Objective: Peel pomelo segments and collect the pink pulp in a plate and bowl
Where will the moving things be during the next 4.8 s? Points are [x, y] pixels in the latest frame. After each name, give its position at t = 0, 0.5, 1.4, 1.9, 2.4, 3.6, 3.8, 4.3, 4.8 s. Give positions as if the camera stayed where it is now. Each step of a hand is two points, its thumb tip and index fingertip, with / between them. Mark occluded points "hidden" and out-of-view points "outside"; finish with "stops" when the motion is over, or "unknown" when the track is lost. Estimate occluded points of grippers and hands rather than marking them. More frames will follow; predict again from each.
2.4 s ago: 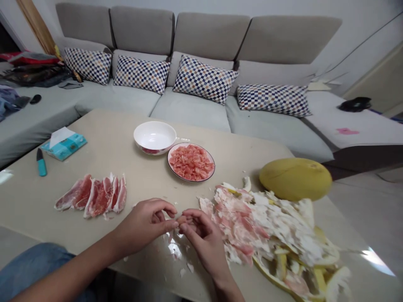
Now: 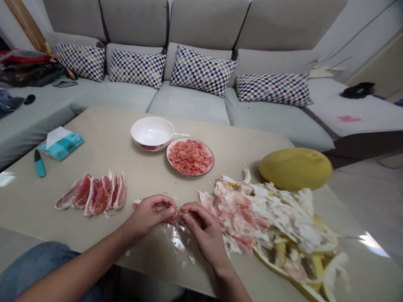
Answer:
small piece of pink pomelo pulp: [175, 217] [175, 217] [176, 222] [175, 224] [172, 226] [166, 198] [181, 158] hidden hidden
left hand: [177, 210]/[176, 209] [177, 209]/[176, 207] [180, 217]/[177, 214] [179, 219]/[178, 214] [176, 219]/[176, 217] [170, 189]/[173, 189] [186, 149]/[189, 151] [202, 136]/[202, 130] [204, 218]/[217, 215]
right hand: [183, 213]/[180, 212] [184, 216]/[182, 214] [181, 219]/[180, 226] [181, 222]/[180, 231] [178, 225]/[178, 230] [218, 202]/[216, 210] [222, 187]/[215, 187] [236, 190]/[218, 187] [211, 192]/[185, 196]

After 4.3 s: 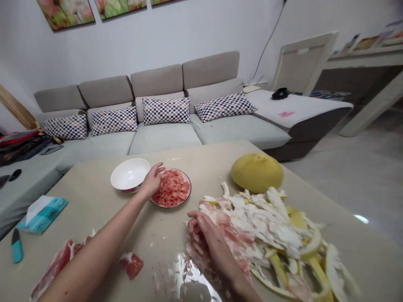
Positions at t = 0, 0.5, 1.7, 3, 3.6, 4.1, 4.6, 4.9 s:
pomelo segment chunk with white membrane: [132, 265] hidden hidden [140, 266] [139, 269] [140, 248] [136, 241] [138, 240]
left hand: [166, 171]/[167, 165] [172, 257]/[183, 249] [130, 257]/[130, 245] [129, 277]/[136, 269] [121, 284]/[129, 275] [130, 264]/[133, 250] [128, 251]/[132, 240] [127, 248]/[133, 238]
right hand: [198, 216]/[188, 216] [173, 226]/[157, 237] [130, 258]/[133, 258] [170, 174]/[172, 173] [167, 175]/[168, 171] [160, 184]/[158, 180] [156, 179]/[157, 175] [158, 175]/[159, 170]

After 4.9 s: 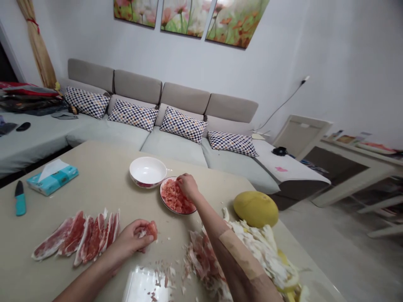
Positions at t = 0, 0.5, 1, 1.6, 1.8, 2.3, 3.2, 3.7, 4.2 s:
pomelo segment chunk with white membrane: [149, 232] [155, 238] [170, 271] [170, 273] [169, 271] [166, 269] [168, 268] [167, 264] [165, 259]
left hand: [156, 234]/[153, 228] [161, 248]/[160, 231] [169, 281]/[178, 264] [173, 287]/[175, 265] [172, 284]/[175, 264] [173, 280]/[175, 263] [174, 279]/[173, 260] [170, 269]/[171, 253] [171, 264]/[169, 249]
right hand: [176, 179]/[177, 175] [172, 231]/[169, 222] [175, 280]/[179, 255] [178, 279]/[177, 257] [180, 278]/[176, 255] [183, 278]/[178, 261] [184, 263]/[178, 261] [188, 256]/[180, 254] [173, 263]/[177, 246]

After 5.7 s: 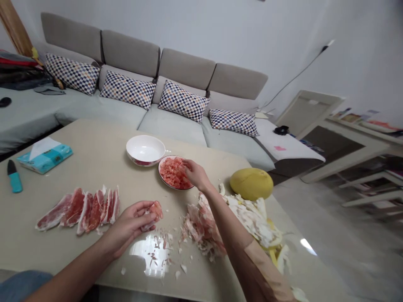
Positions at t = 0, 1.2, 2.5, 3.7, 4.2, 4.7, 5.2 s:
pomelo segment chunk with white membrane: [154, 212] [160, 227] [156, 232] [151, 234] [147, 227] [151, 228] [153, 229]
left hand: [158, 213]/[157, 205] [168, 233]/[168, 217] [161, 228]/[166, 227] [157, 229]/[161, 232] [163, 227]/[162, 230] [165, 229]/[164, 229] [167, 233]/[166, 230]
right hand: [184, 167]/[181, 163] [174, 226]/[170, 220] [170, 228]/[167, 228] [172, 232]/[168, 232] [173, 227]/[168, 231] [168, 229]/[166, 228] [173, 226]/[168, 235]

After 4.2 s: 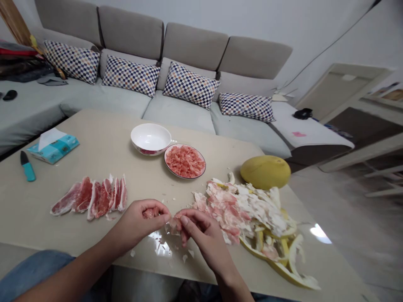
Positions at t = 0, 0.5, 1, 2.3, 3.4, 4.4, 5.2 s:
pomelo segment chunk with white membrane: [153, 215] [157, 217] [159, 217] [183, 155] [197, 184] [193, 182] [183, 174]
left hand: [169, 215]/[169, 218] [171, 218]/[170, 218] [174, 221]/[173, 219] [189, 161]/[191, 155] [204, 184]/[207, 184] [203, 184]/[201, 187] [194, 173]/[190, 176]
right hand: [180, 216]/[175, 219] [175, 217]/[173, 217] [180, 215]/[174, 223] [211, 193]/[203, 198] [211, 185]/[206, 186] [215, 181]/[207, 186] [210, 164]/[205, 164]

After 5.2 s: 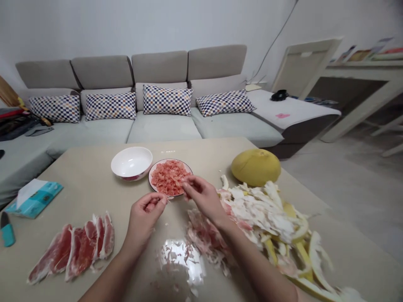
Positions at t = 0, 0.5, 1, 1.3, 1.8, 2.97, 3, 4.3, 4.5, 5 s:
pomelo segment chunk with white membrane: [156, 201] [148, 202] [153, 206] [148, 203] [164, 214] [119, 235] [117, 237] [115, 241] [117, 244] [119, 248]
left hand: [166, 198]/[165, 200] [161, 195]/[161, 197] [166, 203]/[166, 205] [159, 200]/[160, 202] [174, 212]/[178, 214] [123, 215]/[124, 217] [120, 216]/[121, 219] [118, 219]/[119, 221] [121, 220]/[126, 219] [124, 223]/[136, 222]
right hand: [182, 182]/[179, 183] [172, 169]/[170, 169] [168, 204]/[163, 206] [176, 194]/[171, 197] [171, 163]/[166, 162] [175, 256]/[168, 257] [173, 262]/[167, 263] [162, 205]/[158, 206] [171, 174]/[165, 175] [154, 194]/[151, 195]

